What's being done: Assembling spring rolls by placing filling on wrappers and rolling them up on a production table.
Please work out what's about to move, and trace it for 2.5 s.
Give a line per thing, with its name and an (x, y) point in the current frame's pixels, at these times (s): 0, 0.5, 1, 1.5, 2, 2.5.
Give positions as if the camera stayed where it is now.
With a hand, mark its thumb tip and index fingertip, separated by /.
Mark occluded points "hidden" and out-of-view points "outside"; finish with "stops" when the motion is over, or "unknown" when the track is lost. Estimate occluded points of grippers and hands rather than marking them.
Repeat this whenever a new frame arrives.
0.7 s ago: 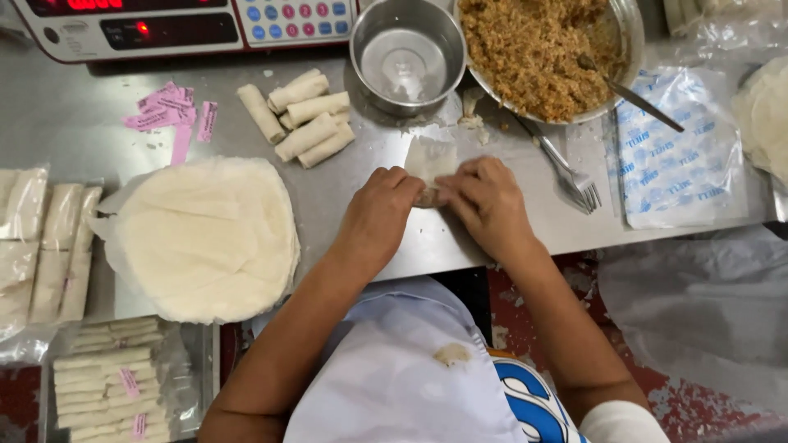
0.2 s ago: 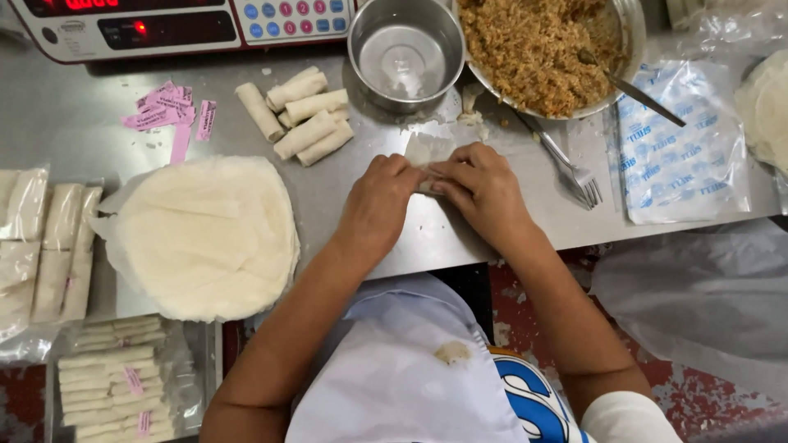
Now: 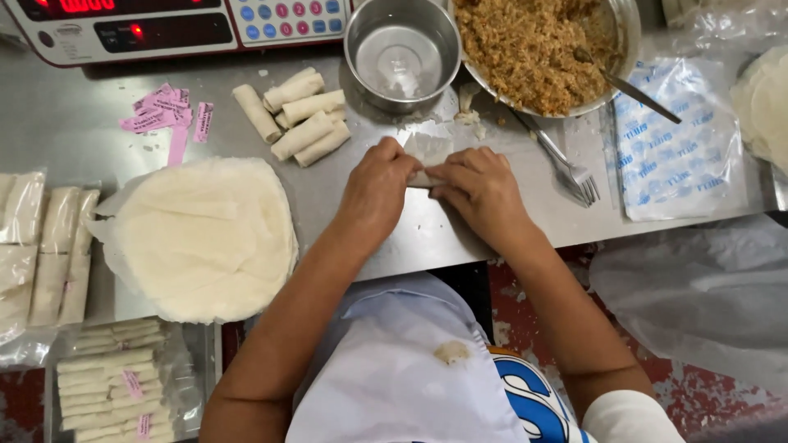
spring roll in thin white wrapper: (425, 176) (424, 171) (422, 165) (428, 153) (433, 141) hidden
left hand: (414, 168)/(417, 168) (411, 170)/(415, 157) (411, 151)/(414, 157) (406, 159)/(414, 143) (409, 135)/(415, 134) (428, 134)/(438, 114)
right hand: (433, 189)/(432, 173) (431, 184)/(428, 170) (432, 169)/(431, 160) (438, 163)/(429, 144) (450, 136)/(446, 134) (446, 141)/(449, 136)

